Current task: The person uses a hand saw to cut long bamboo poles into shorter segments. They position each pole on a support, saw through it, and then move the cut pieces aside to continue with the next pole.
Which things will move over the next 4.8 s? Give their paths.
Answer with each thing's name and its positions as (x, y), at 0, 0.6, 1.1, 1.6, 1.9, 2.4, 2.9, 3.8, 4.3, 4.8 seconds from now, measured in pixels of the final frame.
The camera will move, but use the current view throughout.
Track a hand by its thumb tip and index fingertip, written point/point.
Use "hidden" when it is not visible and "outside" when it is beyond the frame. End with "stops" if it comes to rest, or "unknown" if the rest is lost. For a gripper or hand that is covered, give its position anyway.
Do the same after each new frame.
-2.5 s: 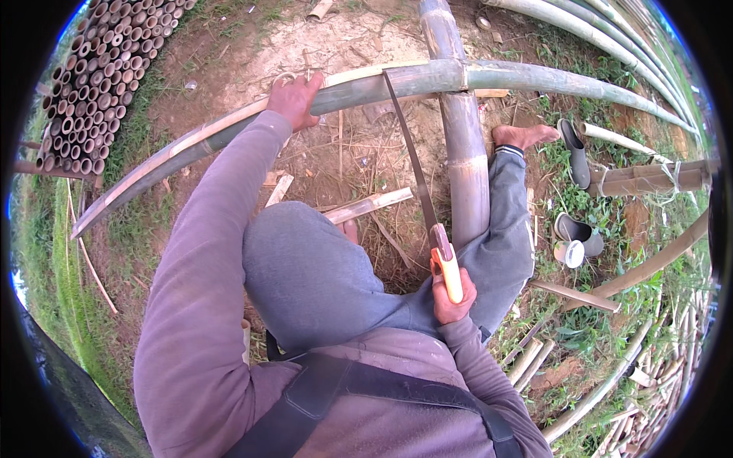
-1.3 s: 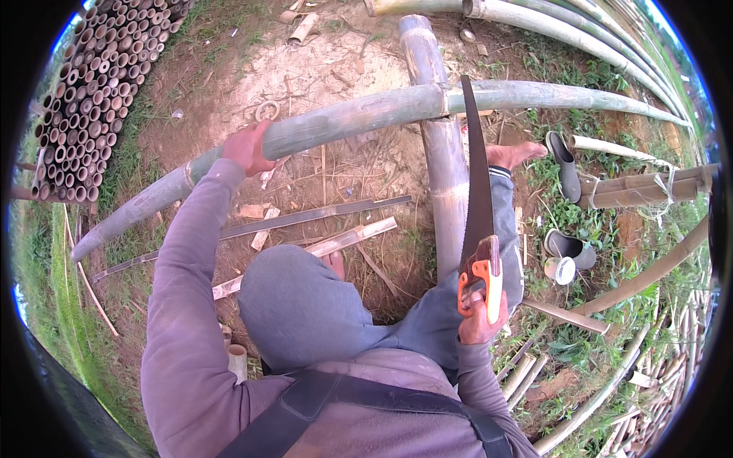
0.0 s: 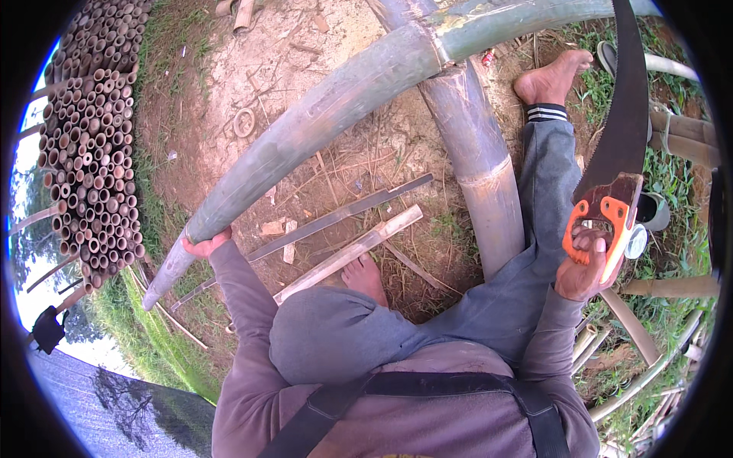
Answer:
hand saw with orange handle: (613, 172) (585, 159) (494, 156) (480, 149) (481, 149) (478, 147) (476, 150) (435, 86) (496, 195) (488, 180)
long green bamboo pole: (384, 69) (407, 53) (388, 67) (406, 54) (405, 57) (408, 53) (411, 52) (413, 53) (403, 59) (400, 59)
left hand: (180, 237)/(192, 216) (207, 206)/(226, 180) (333, 139)/(303, 113) (393, 55)/(365, 51) (397, 56)/(365, 53) (398, 58)/(363, 52) (397, 56)/(362, 51) (318, 154)/(281, 113) stops
right hand: (600, 241)/(596, 234) (576, 237)/(580, 227) (520, 232)/(543, 193) (507, 221)/(532, 183) (507, 223)/(526, 186) (507, 220)/(526, 186) (506, 221)/(522, 186) (474, 154)/(486, 119) (516, 268)/(535, 233) (515, 256)/(533, 218)

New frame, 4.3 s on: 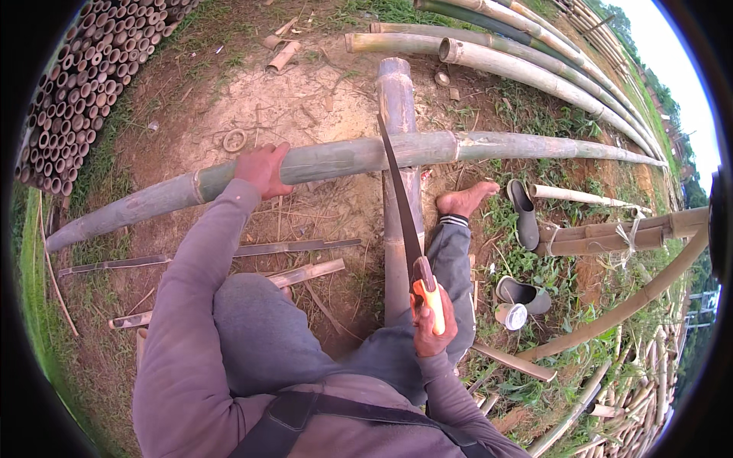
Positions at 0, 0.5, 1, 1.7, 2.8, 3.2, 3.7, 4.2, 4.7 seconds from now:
hand saw with orange handle: (413, 246) (410, 236) (406, 196) (413, 256) (393, 149) (404, 190) (392, 136) (390, 138) (403, 192)
right hand: (421, 296)/(436, 276) (421, 287)/(435, 267) (415, 242)/(427, 225) (419, 312)/(432, 290) (404, 195)/(419, 177) (412, 246)/(424, 240) (400, 178)/(409, 178) (401, 186)/(409, 187) (418, 244)/(424, 239)

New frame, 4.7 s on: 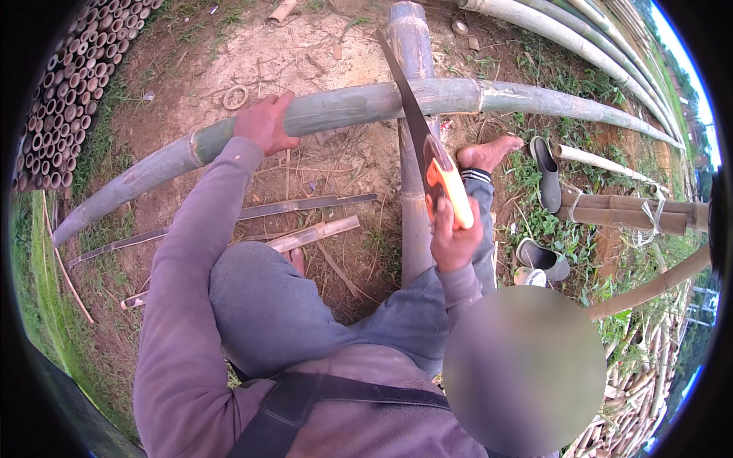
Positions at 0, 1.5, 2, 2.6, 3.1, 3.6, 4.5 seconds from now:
hand saw with orange handle: (425, 143) (424, 130) (416, 104) (417, 112) (412, 94) (413, 105) (433, 193)
right hand: (441, 202)/(448, 197) (439, 189)/(446, 188) (431, 155)/(436, 152) (432, 166)/(435, 167) (424, 136)/(429, 137) (432, 158)/(435, 162) (445, 250)/(449, 249)

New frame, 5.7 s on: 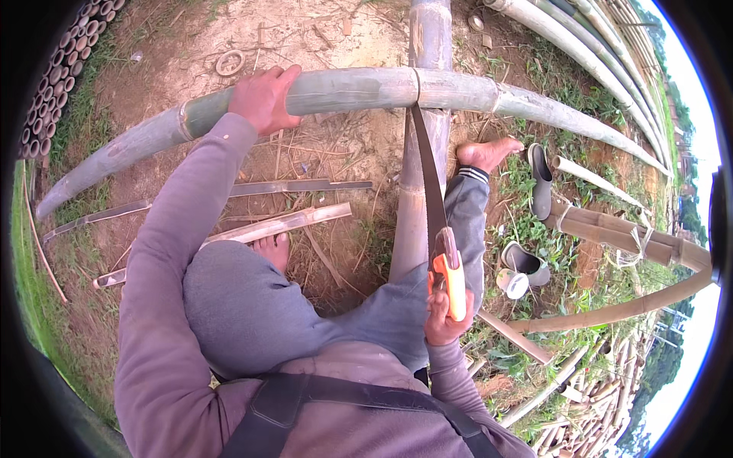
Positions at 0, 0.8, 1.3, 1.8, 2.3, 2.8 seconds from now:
hand saw with orange handle: (438, 218) (423, 112) (428, 165) (431, 193) (499, 230) (495, 212)
long green bamboo pole: (407, 88) (406, 83) (408, 84) (408, 84) (449, 85) (558, 128)
left hand: (294, 118)/(296, 72) (292, 116)/(295, 71) (286, 117)/(294, 71) (284, 118)/(293, 72) (270, 117)/(283, 64) (257, 202)/(258, 128)
right hand: (440, 267)/(446, 264) (429, 158)/(436, 160) (433, 213)/(439, 214) (432, 234)/(440, 232) (475, 271)/(490, 269) (504, 229)/(511, 210)

